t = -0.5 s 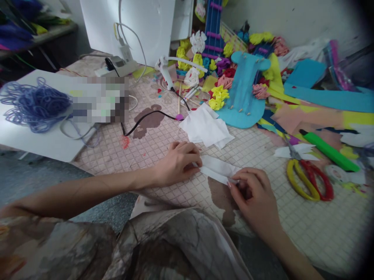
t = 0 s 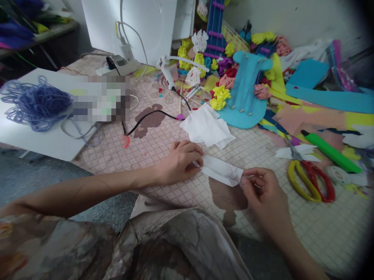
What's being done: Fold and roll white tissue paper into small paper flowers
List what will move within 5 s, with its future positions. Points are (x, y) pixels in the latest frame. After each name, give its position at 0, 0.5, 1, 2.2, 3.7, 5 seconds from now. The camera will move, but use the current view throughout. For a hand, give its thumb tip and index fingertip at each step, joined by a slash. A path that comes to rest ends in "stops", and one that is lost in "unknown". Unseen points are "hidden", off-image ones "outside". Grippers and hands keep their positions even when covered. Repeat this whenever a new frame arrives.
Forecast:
left hand: (198, 168)/(201, 168) (201, 168)/(203, 168) (200, 168)/(203, 168) (200, 167)/(206, 167) (205, 172)/(213, 172) (205, 173)/(213, 173)
right hand: (242, 179)/(246, 174) (241, 178)/(244, 169) (228, 188)/(232, 179) (232, 182)/(229, 178) (235, 180)/(229, 177) (239, 180)/(230, 177)

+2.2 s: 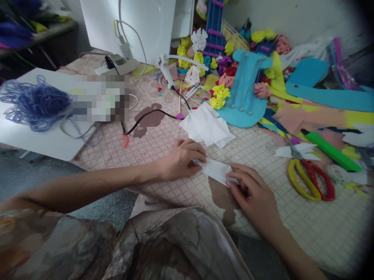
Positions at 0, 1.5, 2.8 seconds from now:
left hand: (200, 166)/(205, 166) (204, 171)/(212, 171) (205, 172)/(212, 172)
right hand: (232, 182)/(228, 177) (235, 179)/(229, 176) (239, 179)/(229, 176)

